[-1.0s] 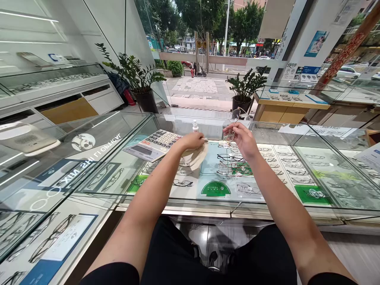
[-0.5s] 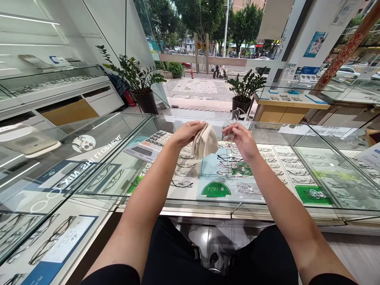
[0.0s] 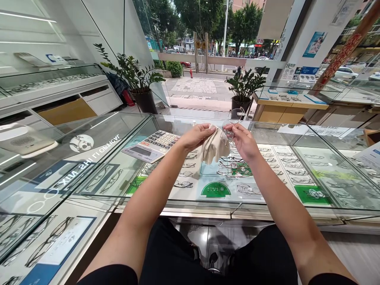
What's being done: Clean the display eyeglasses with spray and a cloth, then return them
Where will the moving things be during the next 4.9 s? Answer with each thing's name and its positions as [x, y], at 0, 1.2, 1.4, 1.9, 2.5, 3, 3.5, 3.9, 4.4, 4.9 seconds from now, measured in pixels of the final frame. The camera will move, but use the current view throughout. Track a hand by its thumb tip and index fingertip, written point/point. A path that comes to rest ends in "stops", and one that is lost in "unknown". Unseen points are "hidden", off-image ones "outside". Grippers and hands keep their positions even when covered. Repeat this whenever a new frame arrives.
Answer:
beige cleaning cloth: [215, 145] [221, 142] [223, 142] [224, 144] [223, 143] [222, 143] [221, 143] [222, 142] stops
left hand: [219, 128]/[215, 133] [229, 143]/[226, 140] [230, 143]/[229, 138] [231, 141]/[228, 141] [231, 142]/[228, 140] [232, 144]/[228, 143] [232, 144]/[227, 143] [233, 142]/[227, 143] [235, 141]/[228, 141] [234, 137]/[229, 136]

